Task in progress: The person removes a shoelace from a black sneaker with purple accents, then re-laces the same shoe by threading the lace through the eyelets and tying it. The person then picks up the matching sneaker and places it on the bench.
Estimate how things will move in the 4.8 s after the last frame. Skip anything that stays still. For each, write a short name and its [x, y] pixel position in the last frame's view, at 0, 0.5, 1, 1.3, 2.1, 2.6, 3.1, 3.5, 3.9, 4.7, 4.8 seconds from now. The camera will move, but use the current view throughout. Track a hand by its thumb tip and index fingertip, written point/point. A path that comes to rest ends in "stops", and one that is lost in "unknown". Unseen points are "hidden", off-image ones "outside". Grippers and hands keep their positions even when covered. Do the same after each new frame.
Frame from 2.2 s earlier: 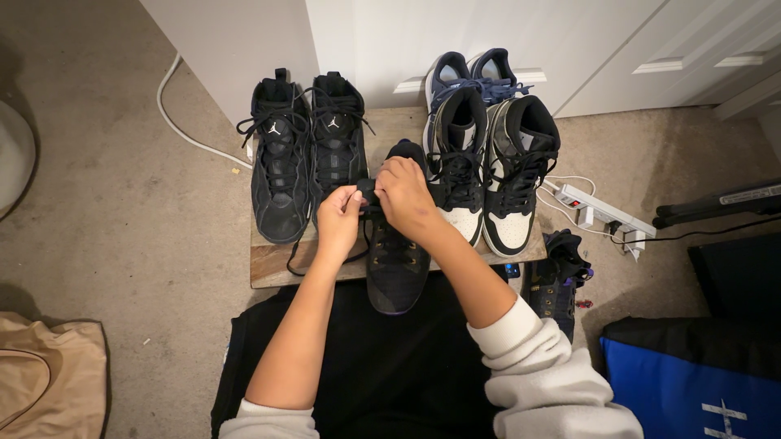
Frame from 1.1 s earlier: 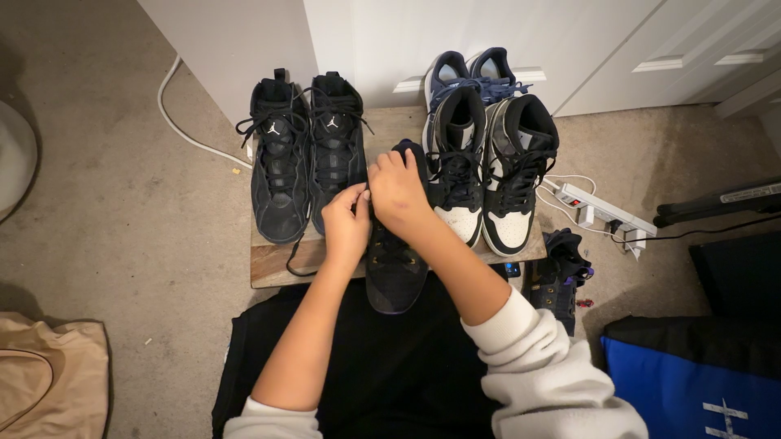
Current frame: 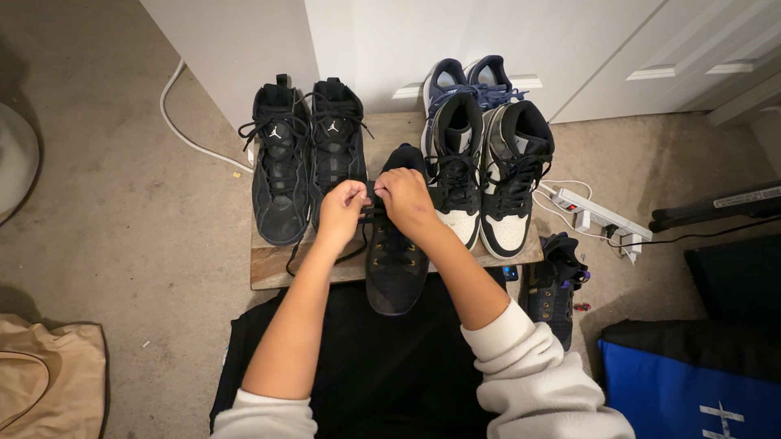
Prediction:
left hand: [364, 193]/[367, 192] [352, 198]/[355, 198] [350, 205]/[356, 202] [369, 204]/[369, 201] [297, 211]/[302, 213] [274, 238]/[274, 233] [364, 201]/[362, 193] [352, 201]/[357, 202] [333, 209]/[336, 213] [365, 192]/[369, 218] [364, 195]/[369, 216]
right hand: [378, 190]/[381, 191] [374, 192]/[377, 185] [380, 193]/[383, 188] [380, 203]/[366, 184] [373, 210]/[367, 194] [406, 188]/[400, 170] [421, 225]/[425, 212] [413, 216]/[417, 205] [416, 214]/[422, 205] [389, 210]/[388, 199] [393, 207]/[391, 202]

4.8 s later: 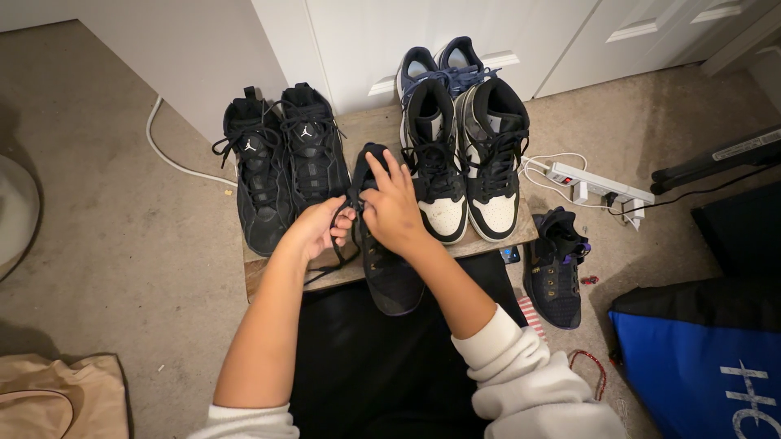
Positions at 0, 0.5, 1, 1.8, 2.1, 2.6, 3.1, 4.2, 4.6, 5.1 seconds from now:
left hand: [343, 197]/[350, 217] [347, 197]/[347, 205] [342, 209]/[341, 201] [350, 192]/[351, 197] [348, 191]/[342, 196] [339, 193]/[345, 197] [328, 194]/[334, 197] [336, 198]/[342, 202] [343, 200]/[341, 200] [338, 195]/[338, 191]
right hand: [369, 206]/[366, 201] [361, 209]/[365, 203] [360, 199]/[366, 208] [363, 201]/[365, 196] [358, 202]/[360, 197] [360, 198]/[363, 193] [365, 194]/[363, 190] [374, 211]/[376, 199] [355, 201]/[360, 198] [354, 201]/[354, 196]

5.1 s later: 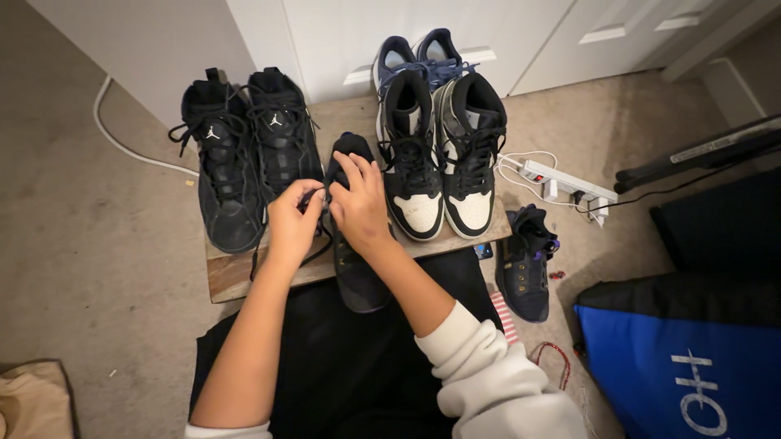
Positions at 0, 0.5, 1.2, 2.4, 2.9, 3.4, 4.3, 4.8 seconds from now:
black shoelace: [326, 232] [335, 240] [328, 235] [322, 245] [343, 223] [352, 221] [359, 221] [359, 221]
left hand: [322, 194]/[322, 190] [330, 202]/[326, 193] [329, 228]/[324, 227] [300, 274]/[306, 264] [334, 223]/[337, 211] [342, 215]/[341, 211] [347, 209]/[341, 210] [344, 205]/[340, 204]
right hand: [338, 201]/[339, 196] [373, 215]/[376, 190] [393, 237]/[393, 222] [368, 219]/[370, 201] [357, 215]/[369, 201] [374, 208]/[373, 200] stops

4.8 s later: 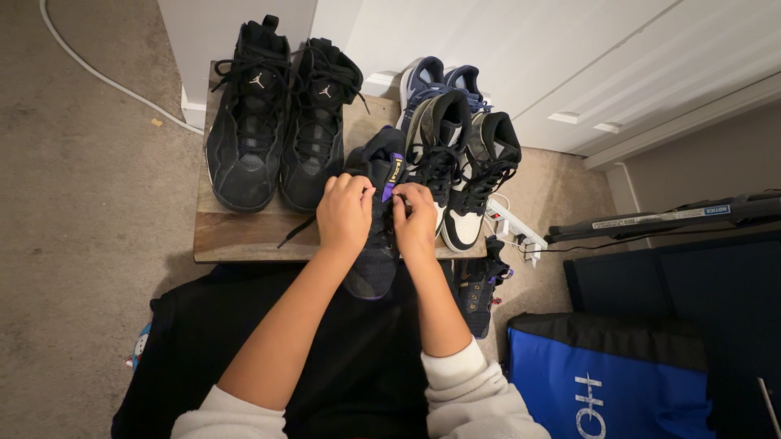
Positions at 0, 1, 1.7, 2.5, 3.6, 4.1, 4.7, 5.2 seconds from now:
left hand: [372, 189]/[368, 188] [374, 195]/[373, 195] [377, 197]/[375, 197] [375, 197]/[376, 195] [386, 197]/[380, 197] [383, 201]/[382, 197] [377, 202]/[375, 196] [383, 211]/[372, 199]
right hand: [395, 197]/[395, 190] [392, 200]/[396, 191] [389, 214]/[396, 197] [393, 199]/[397, 194] [396, 202]/[399, 192] [398, 207]/[395, 201] [390, 207]/[393, 198] [404, 202]/[405, 200]

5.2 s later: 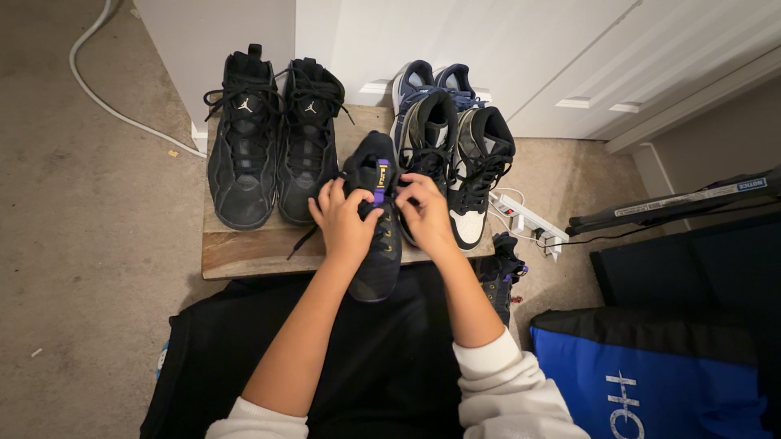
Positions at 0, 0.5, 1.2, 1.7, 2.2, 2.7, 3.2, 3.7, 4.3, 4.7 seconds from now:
black sneaker with purple accents: [372, 219] [373, 218] [378, 219] [382, 217] [377, 217] [385, 217] [379, 217] [386, 220] [400, 220] [394, 224]
black shoelace: [387, 206] [422, 193] [386, 207] [412, 199] [418, 198] [429, 198] [436, 195] [440, 196] [431, 194] [409, 212]
left hand: [382, 214]/[370, 203] [375, 221]/[369, 203] [360, 204]/[358, 197] [392, 215]/[375, 185] [379, 161]/[374, 153] [402, 169]/[393, 153] [388, 179]/[398, 168] [407, 174]/[400, 167] [406, 187]/[407, 187] [409, 214]/[411, 208]
right hand: [402, 203]/[401, 201] [501, 181]/[502, 185] [397, 208]/[411, 203] [431, 201]/[434, 200] [452, 194]/[448, 187] [468, 198]/[464, 189] [479, 197]/[474, 188] [484, 194]/[479, 184] [455, 197]/[451, 189] [410, 216]/[416, 209]

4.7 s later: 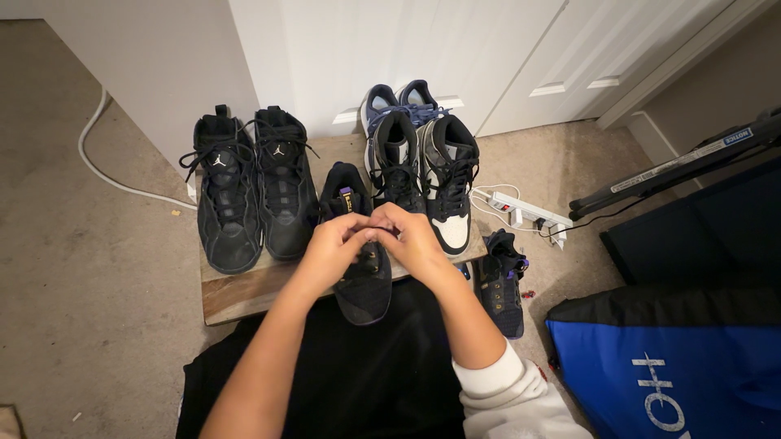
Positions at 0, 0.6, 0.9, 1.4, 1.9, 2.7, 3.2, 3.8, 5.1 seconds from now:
black sneaker with purple accents: [358, 244] [361, 243] [361, 242] [360, 243] [364, 244] [363, 244] [361, 240] [359, 256] [359, 279]
black shoelace: [370, 230] [366, 219] [374, 222] [375, 224] [377, 225] [376, 221] [369, 220] [366, 232] [367, 251]
left hand: [370, 232]/[373, 226] [362, 215]/[357, 211] [365, 207]/[362, 203] [366, 205]/[362, 203] [363, 200]/[359, 202] [363, 201]/[362, 198] [367, 204]/[366, 199] [362, 215]/[360, 211] [353, 233]/[352, 229]
right hand: [370, 234]/[376, 226] [369, 206]/[378, 205] [384, 205]/[378, 204] [383, 206]/[377, 204] [381, 208]/[374, 203] [378, 210]/[375, 202] [376, 208]/[378, 202] [373, 221]/[376, 212] [370, 240]/[368, 231]

